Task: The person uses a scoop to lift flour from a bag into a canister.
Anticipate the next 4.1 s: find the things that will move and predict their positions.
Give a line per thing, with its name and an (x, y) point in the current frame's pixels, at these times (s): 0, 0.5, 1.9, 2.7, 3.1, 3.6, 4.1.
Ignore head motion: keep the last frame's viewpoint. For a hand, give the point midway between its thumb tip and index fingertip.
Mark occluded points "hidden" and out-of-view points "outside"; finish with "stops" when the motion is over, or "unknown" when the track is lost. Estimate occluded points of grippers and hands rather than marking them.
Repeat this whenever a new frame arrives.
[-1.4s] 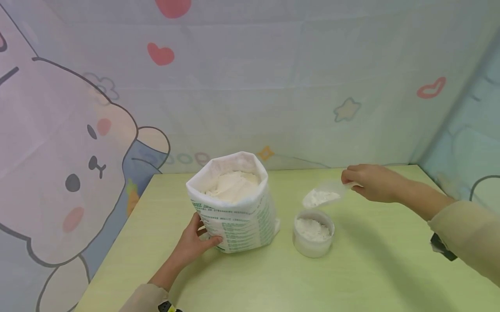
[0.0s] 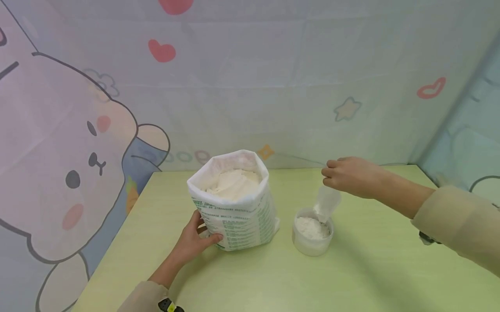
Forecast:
translucent plastic scoop: (327, 201) (326, 200) (325, 197) (341, 186) (347, 199) (349, 205) (350, 206)
right hand: (333, 179) (329, 178) (341, 189) (352, 198) (357, 210) (359, 215) (358, 215)

